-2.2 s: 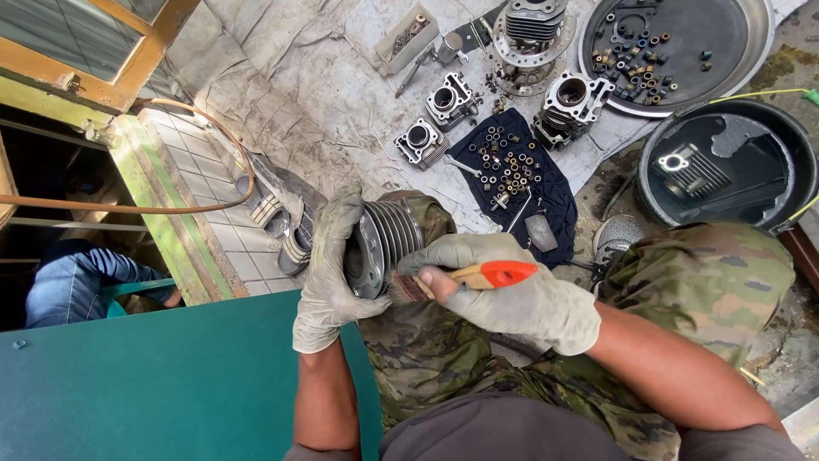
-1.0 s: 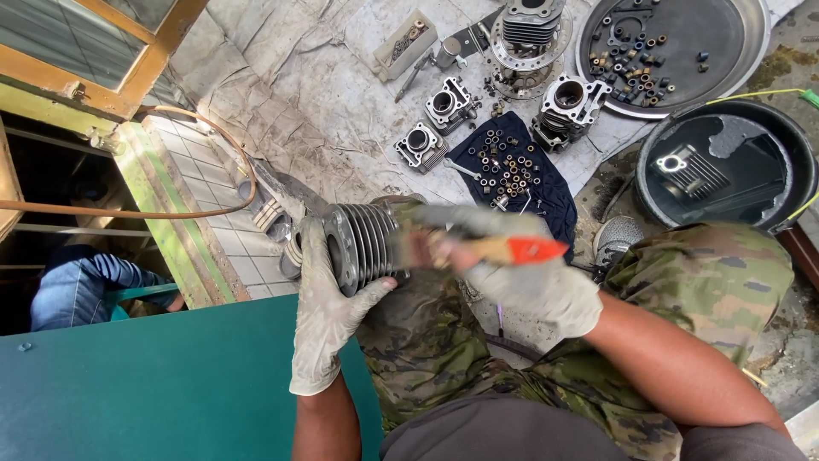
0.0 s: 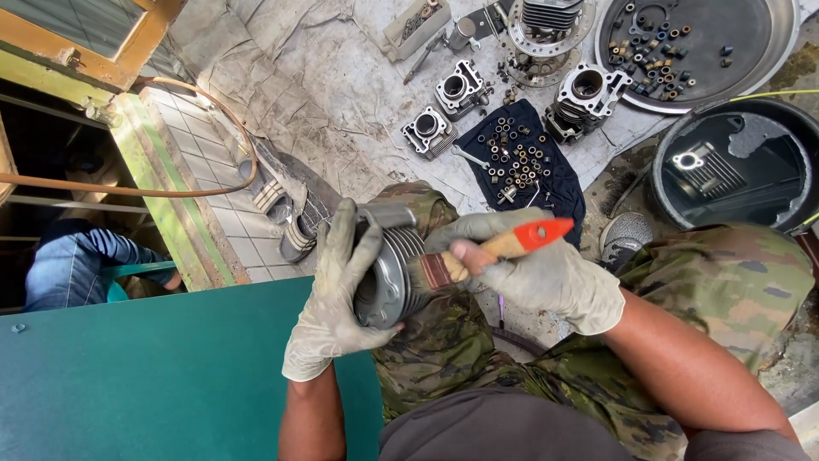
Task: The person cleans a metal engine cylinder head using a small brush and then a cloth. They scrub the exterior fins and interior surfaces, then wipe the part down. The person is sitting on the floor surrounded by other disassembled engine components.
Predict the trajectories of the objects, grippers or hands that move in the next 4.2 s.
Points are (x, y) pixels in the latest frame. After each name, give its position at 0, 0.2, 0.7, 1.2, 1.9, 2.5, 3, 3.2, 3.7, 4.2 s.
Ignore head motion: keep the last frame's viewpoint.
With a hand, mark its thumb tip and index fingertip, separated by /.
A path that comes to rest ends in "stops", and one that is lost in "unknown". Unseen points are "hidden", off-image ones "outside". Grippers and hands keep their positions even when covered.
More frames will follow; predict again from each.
small wooden paintbrush with red-tipped handle: (489, 252) (500, 223) (493, 238) (488, 233) (494, 210) (484, 241) (493, 235) (471, 235) (478, 267) (484, 269)
left hand: (411, 327)/(370, 218) (414, 334)/(383, 223) (431, 322)/(360, 214) (426, 322)/(360, 216) (428, 322)/(363, 213) (425, 323)/(360, 216) (418, 321)/(352, 214) stops
right hand: (453, 238)/(433, 228) (465, 214)/(446, 211) (469, 228)/(450, 225) (462, 225)/(450, 233) (466, 207)/(451, 212) (462, 233)/(445, 232) (465, 232)/(446, 235) (450, 225)/(431, 220) (444, 262)/(419, 248) (456, 262)/(431, 258)

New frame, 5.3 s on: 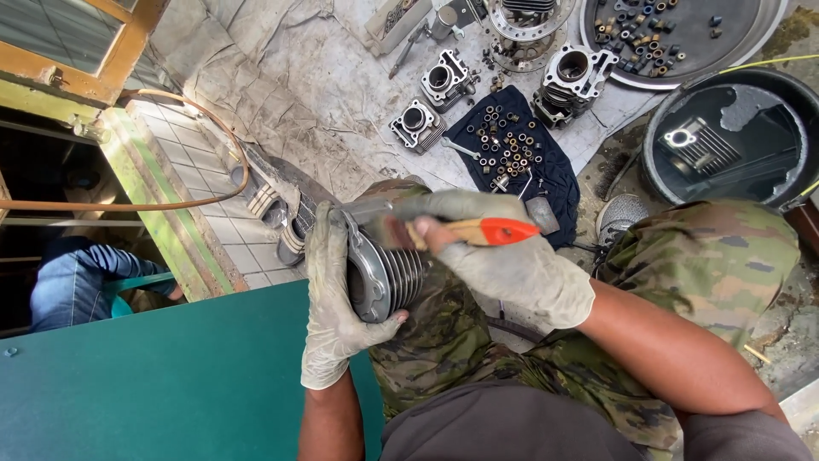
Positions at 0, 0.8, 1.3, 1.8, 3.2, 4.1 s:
finned metal engine cylinder: (383, 266) (385, 266) (392, 263) (390, 262) (388, 281) (397, 279)
small wooden paintbrush with red-tipped handle: (456, 233) (463, 237) (500, 225) (473, 275) (447, 230) (470, 203)
left hand: (414, 322)/(337, 216) (416, 322)/(337, 217) (425, 304)/(348, 215) (424, 313)/(349, 221) (421, 341)/(332, 249) (430, 325)/(355, 255)
right hand: (425, 229)/(406, 221) (429, 240)/(402, 237) (450, 230)/(429, 226) (432, 272)/(407, 262) (417, 221)/(399, 213) (424, 222)/(415, 209)

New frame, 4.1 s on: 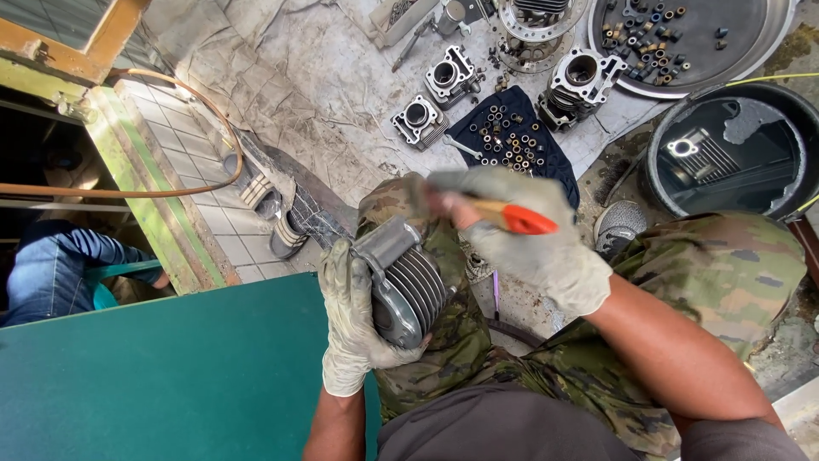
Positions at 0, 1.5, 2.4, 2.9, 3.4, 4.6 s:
small wooden paintbrush with red-tipped handle: (484, 209) (472, 226) (473, 231) (481, 195) (457, 273) (505, 221)
left hand: (433, 330)/(360, 256) (432, 335)/(345, 256) (437, 333)/(354, 254) (437, 334)/(358, 257) (432, 346)/(344, 248) (407, 350)/(376, 241)
right hand: (436, 226)/(427, 212) (433, 233)/(417, 224) (440, 214)/(429, 216) (445, 182)/(433, 182) (425, 250)/(409, 232) (464, 219)/(458, 205)

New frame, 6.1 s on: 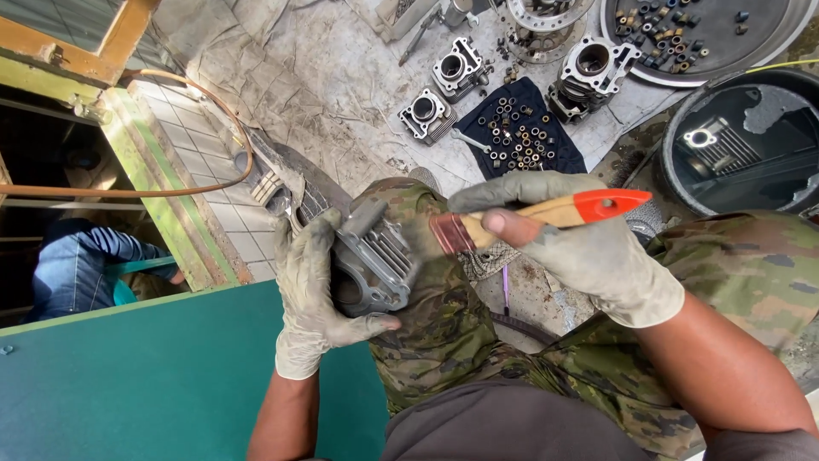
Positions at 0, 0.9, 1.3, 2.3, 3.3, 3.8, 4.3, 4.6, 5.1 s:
finned metal engine cylinder: (372, 260) (377, 255) (385, 251) (386, 251) (354, 248) (369, 245) (368, 241) (370, 242) (375, 243)
small wooden paintbrush with red-tipped handle: (527, 220) (497, 225) (490, 211) (593, 169) (539, 202) (555, 193) stops
small gray abrasive cloth: (550, 210) (550, 210) (550, 210) (550, 210) (550, 210) (550, 210) (550, 210) (547, 209) (540, 251)
left hand: (405, 319)/(327, 221) (410, 322)/(339, 210) (411, 316)/(352, 204) (410, 271)/(370, 197) (354, 268)/(309, 204) (358, 258)/(323, 204) (356, 259)/(320, 203) (359, 257)/(321, 200) (361, 250)/(329, 195)
right hand: (478, 218)/(463, 208) (452, 222)/(433, 212) (447, 216)/(435, 218) (575, 168)/(599, 173) (534, 210)/(542, 210) (540, 211)/(556, 216) (545, 223)/(554, 218) (553, 221)/(555, 213) (543, 261)/(556, 259)

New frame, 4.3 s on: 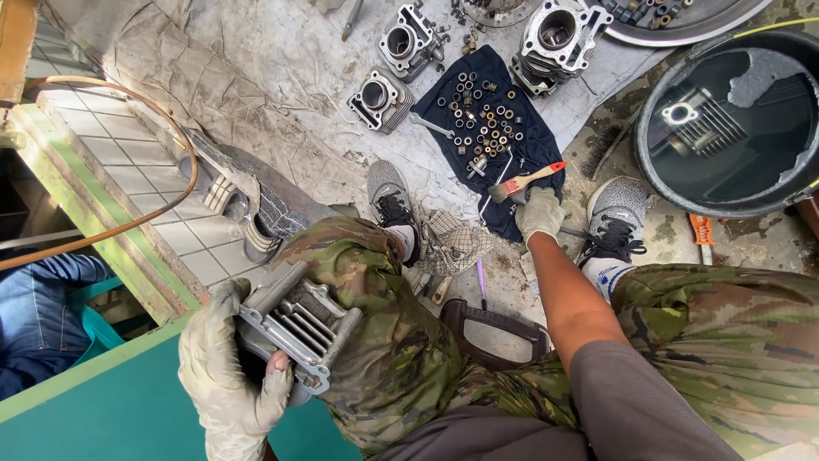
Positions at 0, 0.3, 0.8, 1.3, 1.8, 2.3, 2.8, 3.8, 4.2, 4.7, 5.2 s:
finned metal engine cylinder: (294, 328) (296, 330) (300, 334) (292, 343) (313, 338) (314, 342) (317, 336) (320, 332) (324, 331) stops
small gray abrasive cloth: (520, 199) (519, 198) (515, 238) (547, 210) (372, 234) (372, 287) (369, 297) (366, 312) (375, 321) (383, 316) (390, 302)
left hand: (282, 353)/(229, 295) (284, 352)/(230, 292) (282, 349)/(235, 290) (287, 357)/(223, 295) (350, 385)/(266, 290) (357, 382)/(274, 294) (362, 380)/(276, 284) (364, 382)/(279, 283) (366, 377)/(284, 282) (365, 377)/(284, 280) (363, 377)/(278, 280)
right hand: (520, 209)/(528, 201) (527, 208)/(529, 198) (520, 248)/(534, 243) (535, 213)/(551, 214) (391, 254)/(389, 233) (368, 311)/(364, 290) (360, 314)/(355, 296) (358, 329)/(346, 314) (348, 324)/(351, 298) (362, 319)/(360, 292) (374, 280)/(368, 231)

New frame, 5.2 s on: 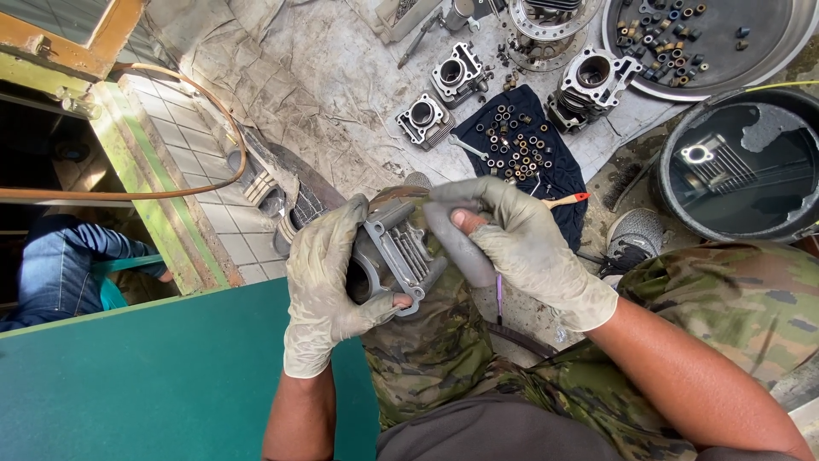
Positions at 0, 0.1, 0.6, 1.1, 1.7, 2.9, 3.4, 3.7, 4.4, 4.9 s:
small gray abrasive cloth: (454, 239) (452, 241) (437, 244) (449, 234) (449, 238) (420, 213) (416, 229) (419, 212) (444, 214) (438, 242)
left hand: (418, 309)/(362, 205) (416, 309)/(360, 203) (416, 309)/(360, 205) (414, 299)/(365, 202) (407, 293)/(379, 214) (414, 286)/(386, 213) (417, 287)/(388, 214) (418, 287)/(387, 210) (423, 293)/(399, 214) (419, 292)/(393, 213)
right hand: (446, 213)/(445, 173) (446, 220)/(436, 193) (425, 247)/(423, 242) (429, 238)/(423, 219) (433, 257)/(423, 213) (409, 219)/(407, 203) (404, 240)/(389, 216) (412, 225)/(405, 214) (422, 222)/(422, 214) (419, 253)/(416, 238)

